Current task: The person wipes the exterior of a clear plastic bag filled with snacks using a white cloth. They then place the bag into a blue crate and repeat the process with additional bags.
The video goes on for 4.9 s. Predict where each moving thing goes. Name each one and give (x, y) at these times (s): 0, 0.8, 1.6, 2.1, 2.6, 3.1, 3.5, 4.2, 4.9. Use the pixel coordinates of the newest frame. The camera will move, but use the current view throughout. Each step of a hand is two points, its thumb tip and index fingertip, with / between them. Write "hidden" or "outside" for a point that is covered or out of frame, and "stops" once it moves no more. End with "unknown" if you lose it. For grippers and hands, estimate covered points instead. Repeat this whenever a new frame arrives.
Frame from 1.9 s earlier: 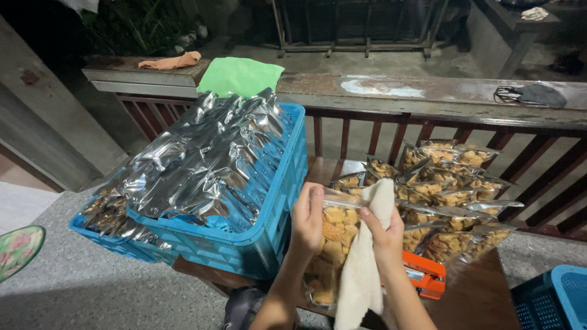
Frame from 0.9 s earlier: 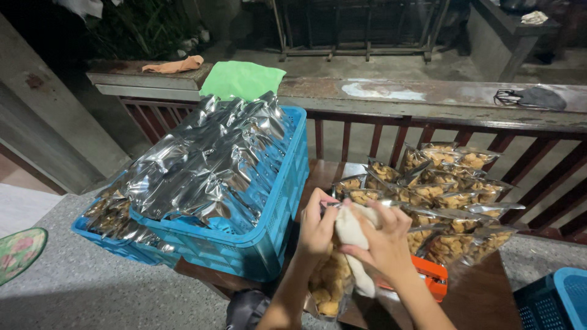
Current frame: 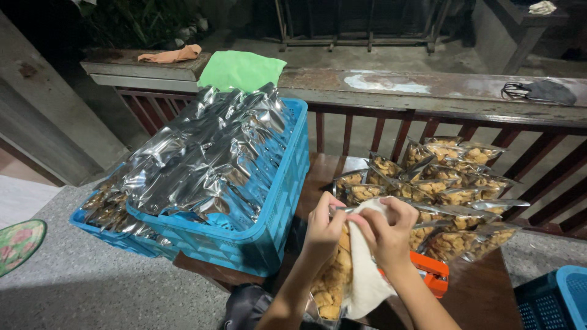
white cloth: (366, 266) (368, 266) (362, 258) (369, 254) (377, 246) (340, 256) (343, 266) (354, 261) (338, 250)
clear and foil snack bag: (335, 268) (340, 269) (333, 264) (337, 260) (341, 236) (340, 235) (336, 231) (329, 232) (338, 195)
left hand: (340, 209)/(339, 208) (343, 211)/(350, 206) (347, 205)/(352, 202) (341, 200)/(348, 201) (324, 209)/(331, 208) (334, 211)/(342, 203) (317, 202)/(322, 198) (298, 183)/(309, 187) (335, 206)/(336, 193)
right hand: (353, 219)/(364, 213) (354, 225)/(353, 214) (364, 233)/(355, 214) (364, 229)/(359, 210) (397, 214)/(396, 203) (349, 218)/(345, 203) (370, 235)/(370, 222) (370, 230)/(365, 214) (332, 240)/(332, 207)

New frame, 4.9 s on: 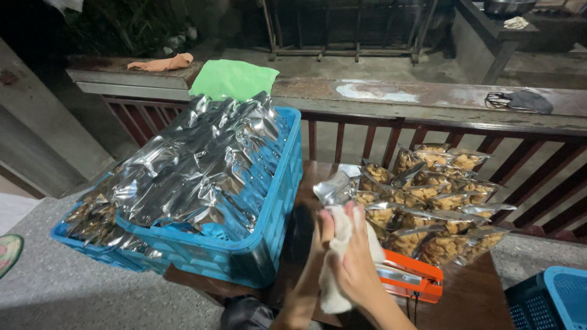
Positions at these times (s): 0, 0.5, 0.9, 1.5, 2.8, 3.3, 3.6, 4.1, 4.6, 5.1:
white cloth: (338, 261) (344, 255) (340, 246) (360, 258) (333, 281) (366, 270) (361, 251) (358, 251) (342, 252) (331, 256)
clear and foil snack bag: (336, 206) (325, 218) (321, 205) (307, 217) (314, 221) (331, 201) (336, 204) (342, 199) stops
left hand: (333, 217)/(332, 204) (333, 236)/(343, 223) (322, 228)/(332, 219) (267, 219)/(293, 216) (300, 220)/(304, 210) (315, 198)/(318, 187) (324, 202)/(326, 194) (330, 203)/(321, 190) (338, 224)/(336, 220) (313, 205)/(308, 200)
right hand: (332, 251)/(330, 218) (336, 224)/(355, 198) (326, 241)/(354, 212) (342, 269)/(357, 237) (326, 268)/(346, 238) (351, 230)/(361, 209) (351, 204)/(349, 196) (353, 208)/(358, 193) (346, 229)/(343, 211) (365, 230)/(339, 227)

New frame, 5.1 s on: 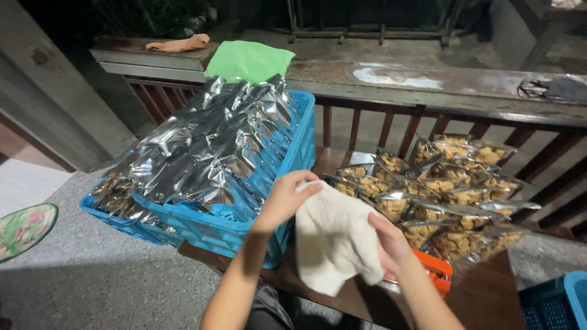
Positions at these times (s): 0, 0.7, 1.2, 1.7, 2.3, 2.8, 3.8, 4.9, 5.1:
white cloth: (336, 238) (351, 203) (361, 203) (365, 212) (362, 216) (361, 223) (383, 224) (410, 228) (410, 232)
clear and foil snack bag: (275, 103) (274, 104) (277, 100) (276, 98) (291, 119) (335, 186) (336, 241) (357, 249) (354, 256)
left hand: (321, 187)/(316, 182) (276, 122)/(272, 119) (276, 105)/(269, 108) (290, 110)/(276, 110) (296, 121)/(280, 115) (343, 228)/(319, 204) (346, 198)/(339, 193) (362, 203)/(358, 195) (353, 202)/(349, 194)
right hand: (372, 215)/(347, 211) (354, 185)/(339, 185) (363, 184)/(351, 182) (368, 191)/(359, 186) (355, 203)/(349, 193) (351, 227)/(351, 208) (384, 209)/(382, 199) (399, 213)/(399, 204) (391, 219)/(398, 204)

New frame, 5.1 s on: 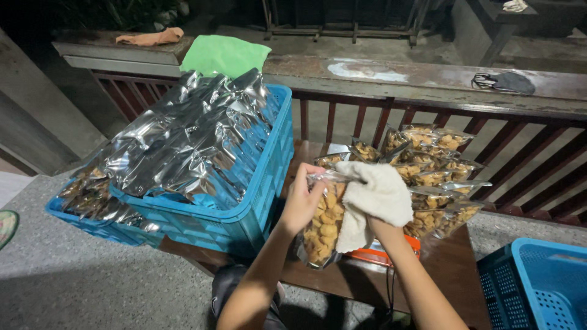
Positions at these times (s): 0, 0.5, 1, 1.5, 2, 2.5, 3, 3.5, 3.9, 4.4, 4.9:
white cloth: (371, 200) (348, 230) (350, 241) (346, 236) (356, 234) (357, 247) (358, 250) (365, 240) (374, 220) (353, 247) (353, 222)
clear and foil snack bag: (324, 220) (307, 250) (308, 268) (307, 262) (325, 274) (319, 273) (321, 276) (320, 250) (324, 261) (321, 268) (323, 263)
left hand: (324, 179)/(320, 172) (319, 191)/(314, 188) (326, 198)/(320, 193) (323, 194)/(321, 190) (332, 218)/(337, 205) (333, 216)/(340, 204) (331, 212)/(342, 207) (317, 210)/(324, 201) (326, 215)/(333, 209) (332, 221)/(342, 209) (334, 206)/(339, 202)
right hand: (356, 190)/(361, 177) (342, 225)/(349, 198) (339, 235)/(337, 216) (333, 233)/(337, 204) (348, 223)/(351, 207) (340, 228)/(341, 203) (348, 232)/(345, 214) (369, 228)/(361, 211) (364, 216)/(363, 196) (351, 233)/(348, 216) (355, 221)/(352, 204)

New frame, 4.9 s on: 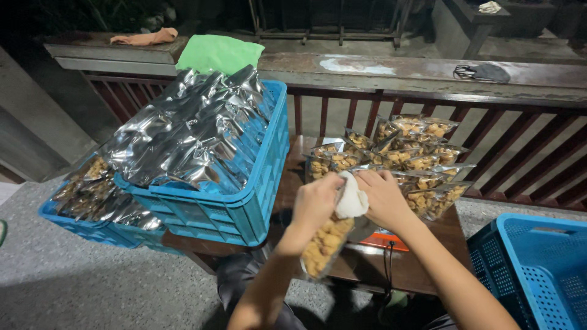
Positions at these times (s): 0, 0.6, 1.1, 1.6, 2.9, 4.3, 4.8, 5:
white cloth: (352, 199) (367, 202) (383, 227) (351, 220) (380, 264) (357, 204) (342, 213) (340, 212)
clear and foil snack bag: (327, 238) (337, 233) (355, 226) (354, 249) (347, 219) (316, 178) stops
left hand: (335, 184)/(339, 181) (328, 179)/(329, 180) (348, 203)/(336, 192) (335, 228)/(347, 214) (318, 197)/(331, 193) (313, 154)/(316, 148) (306, 172)/(306, 167) (311, 174)/(300, 162)
right hand: (354, 198)/(351, 183) (364, 203)/(365, 189) (376, 226)/(373, 217) (347, 211)/(352, 192) (375, 248)/(380, 235) (346, 167)/(343, 164) (332, 179)/(333, 166) (336, 180)/(340, 165)

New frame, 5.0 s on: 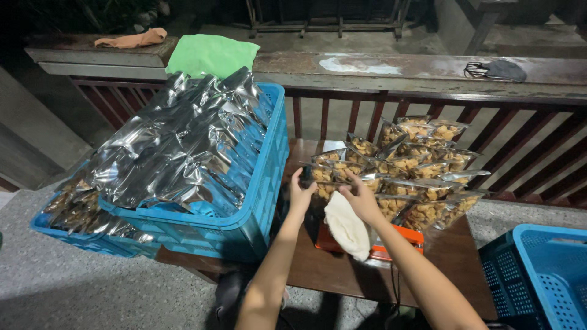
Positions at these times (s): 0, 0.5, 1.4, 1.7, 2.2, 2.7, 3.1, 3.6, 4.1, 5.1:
white cloth: (347, 225) (319, 222) (277, 223) (285, 206) (364, 215) (401, 217) (405, 221) (401, 221) (371, 222) (373, 223)
clear and foil snack bag: hidden (202, 187) (203, 188) (236, 191) (354, 192) (359, 245) (360, 252) (352, 254) (338, 262) (342, 277)
left hand: (314, 183)/(303, 170) (316, 194)/(314, 191) (198, 179)/(196, 180) (269, 195)/(259, 201) (348, 199)/(341, 186) (356, 180)/(352, 180) (360, 191)/(355, 191) (356, 198)/(352, 192) (360, 207)/(355, 198) (355, 212)/(362, 204)
right hand: (342, 191)/(346, 174) (332, 220)/(335, 208) (312, 196)/(287, 185) (280, 236)/(287, 191) (370, 203)/(377, 188) (382, 223)/(402, 195) (384, 230)/(408, 203) (383, 231)/(399, 207) (365, 239)/(373, 211) (379, 234)/(370, 208)

